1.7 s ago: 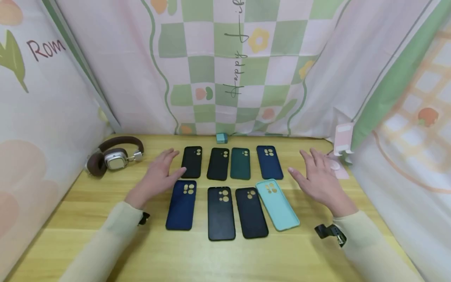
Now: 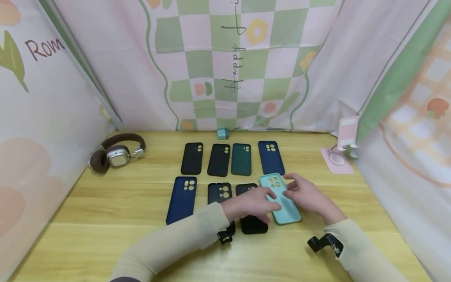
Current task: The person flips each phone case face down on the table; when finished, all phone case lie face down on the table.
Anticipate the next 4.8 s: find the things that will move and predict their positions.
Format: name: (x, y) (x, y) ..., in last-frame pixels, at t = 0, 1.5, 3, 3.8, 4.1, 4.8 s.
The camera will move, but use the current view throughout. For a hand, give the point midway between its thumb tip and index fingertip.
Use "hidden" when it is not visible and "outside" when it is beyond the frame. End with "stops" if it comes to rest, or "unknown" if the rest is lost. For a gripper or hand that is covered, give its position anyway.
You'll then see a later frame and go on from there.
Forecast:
light turquoise phone case: (281, 199) (277, 179) (279, 184) (284, 198) stops
left hand: (288, 203) (286, 177) (278, 180) (285, 190) (286, 191) (268, 187)
right hand: (293, 184) (290, 164) (298, 169) (298, 185) (298, 185) (293, 182)

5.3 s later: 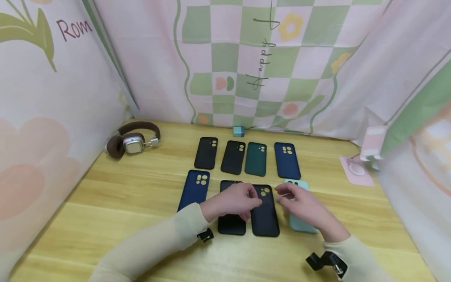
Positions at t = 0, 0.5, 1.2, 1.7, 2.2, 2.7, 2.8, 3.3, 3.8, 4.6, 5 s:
black phone case: (265, 211) (265, 210) (267, 195) (267, 191) (267, 191) (267, 191) (267, 192) (266, 192) (267, 191) (268, 206) (267, 207)
left hand: (269, 202) (269, 206) (270, 191) (272, 191) (274, 190) (274, 192) (275, 192) (275, 191) (268, 185) (273, 190) (274, 191)
right hand: (285, 193) (278, 197) (282, 185) (280, 177) (280, 171) (278, 173) (278, 174) (278, 178) (288, 178) (285, 188) (284, 191)

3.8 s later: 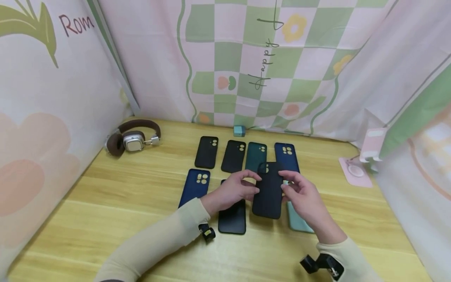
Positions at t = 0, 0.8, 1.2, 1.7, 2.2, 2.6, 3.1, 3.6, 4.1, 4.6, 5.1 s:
black phone case: (268, 190) (269, 206) stops
large black phone case: (232, 207) (232, 207) (232, 207) (232, 207) (232, 207) (232, 207) (233, 207) (231, 202) (234, 194) (240, 196) (239, 194)
left hand: (269, 185) (273, 190) (275, 190) (274, 193) (259, 192) (238, 192) (237, 202) (238, 197) (243, 195) (247, 196) (242, 191)
right hand: (289, 179) (286, 188) (285, 191) (283, 191) (269, 190) (257, 193) (247, 194) (246, 189) (247, 177) (248, 176) (254, 174)

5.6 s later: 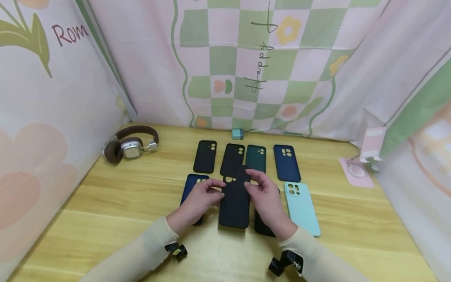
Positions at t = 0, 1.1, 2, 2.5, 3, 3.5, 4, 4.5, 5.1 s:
large black phone case: (235, 197) (236, 205) stops
navy blue phone case: (193, 199) (193, 199) (193, 199) (193, 199) (193, 199) (195, 196) (196, 191) (201, 196) (205, 196)
left hand: (234, 190) (237, 195) (225, 188) (195, 187) (196, 192) (197, 189) (195, 185) (205, 194) (203, 195)
right hand: (254, 176) (256, 187) (238, 184) (216, 183) (213, 183) (212, 181) (215, 177) (211, 170) (216, 175)

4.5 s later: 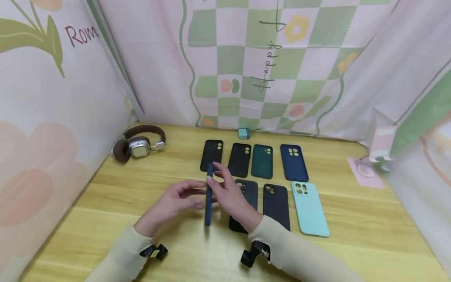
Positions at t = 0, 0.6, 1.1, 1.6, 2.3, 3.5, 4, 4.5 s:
navy blue phone case: (209, 194) (213, 194) (210, 198) (205, 202) (208, 206) stops
left hand: (213, 193) (211, 194) (206, 191) (207, 191) (212, 176) (214, 156) (215, 153) (220, 152)
right hand: (219, 169) (224, 174) (225, 179) (228, 186) (229, 175) (221, 142) (225, 131) (225, 130)

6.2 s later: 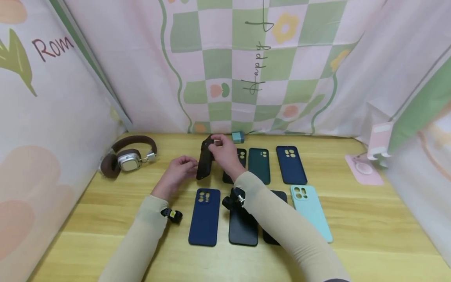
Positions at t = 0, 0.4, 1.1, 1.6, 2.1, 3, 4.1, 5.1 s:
small black phone case: (205, 158) (204, 161) (194, 164) stops
black phone case: (235, 166) (235, 166) (235, 166) (235, 166) (236, 166) (234, 162) (232, 160) (224, 162)
left hand: (205, 162) (202, 162) (193, 160) (220, 164) (234, 164) (238, 163) (238, 161) (226, 159)
right hand: (220, 142) (222, 148) (212, 156) (233, 149) (244, 148) (242, 142) (245, 143) (242, 150)

